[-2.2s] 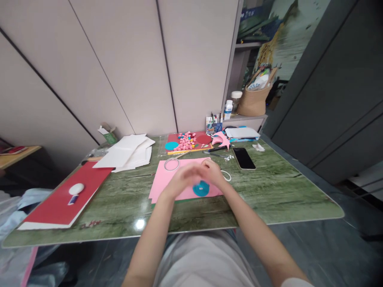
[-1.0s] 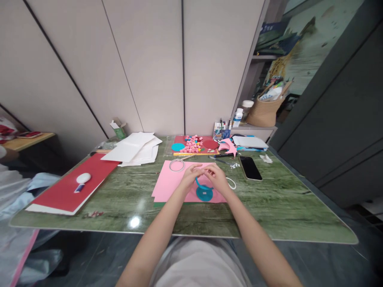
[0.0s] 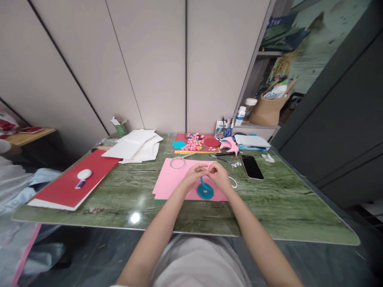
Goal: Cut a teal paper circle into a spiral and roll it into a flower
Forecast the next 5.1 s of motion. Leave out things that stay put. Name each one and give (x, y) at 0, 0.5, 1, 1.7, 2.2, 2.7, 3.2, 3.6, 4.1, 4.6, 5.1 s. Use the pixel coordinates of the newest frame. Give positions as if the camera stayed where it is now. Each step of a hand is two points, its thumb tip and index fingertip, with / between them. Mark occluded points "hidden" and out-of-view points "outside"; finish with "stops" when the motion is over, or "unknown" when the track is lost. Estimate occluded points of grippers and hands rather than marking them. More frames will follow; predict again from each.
right hand: (207, 172)/(210, 173) (206, 171)/(207, 172) (207, 171)/(202, 169) (208, 171)/(209, 173) (208, 172)/(209, 173) (207, 170)/(204, 169) (208, 170)/(203, 169) (208, 172)/(208, 173) (207, 171)/(205, 170) (208, 171)/(204, 170) (208, 172)/(210, 174)

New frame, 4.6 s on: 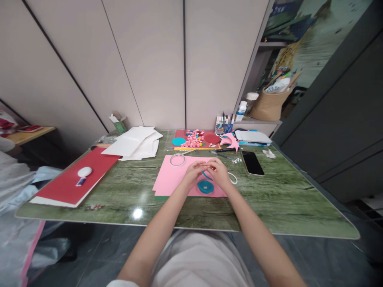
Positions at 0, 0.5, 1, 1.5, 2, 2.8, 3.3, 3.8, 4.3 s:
right hand: (207, 168)/(203, 166) (207, 169)/(209, 171) (206, 167)/(204, 166) (207, 168)/(203, 165) (207, 168)/(208, 169) (206, 167)/(204, 166) (207, 167)/(203, 166) (207, 168)/(209, 170) (206, 167)/(204, 166)

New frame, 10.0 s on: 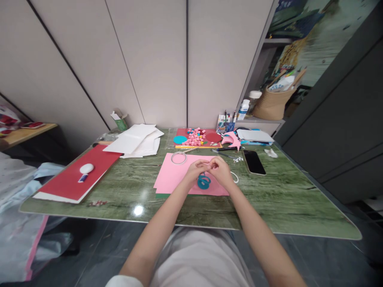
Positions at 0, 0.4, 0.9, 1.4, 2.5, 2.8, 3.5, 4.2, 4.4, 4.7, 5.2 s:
right hand: (208, 167)/(210, 169) (207, 166)/(207, 165) (208, 166)/(206, 165) (208, 166)/(210, 168) (208, 166)/(207, 165) (208, 166)/(209, 164) (208, 166)/(206, 163) (209, 166)/(207, 164) (208, 166)/(208, 166) (208, 167)/(207, 165) (207, 167)/(202, 165)

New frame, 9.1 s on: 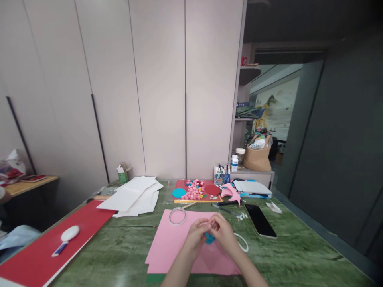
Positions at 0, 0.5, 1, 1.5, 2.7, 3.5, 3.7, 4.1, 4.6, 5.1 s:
right hand: (210, 226)/(209, 227) (207, 227)/(204, 226) (210, 227)/(209, 227) (212, 228)/(211, 227) (211, 226)/(208, 224) (210, 225)/(206, 222) (210, 225)/(204, 222) (211, 226)/(209, 224) (210, 226)/(210, 225) (210, 225)/(204, 220)

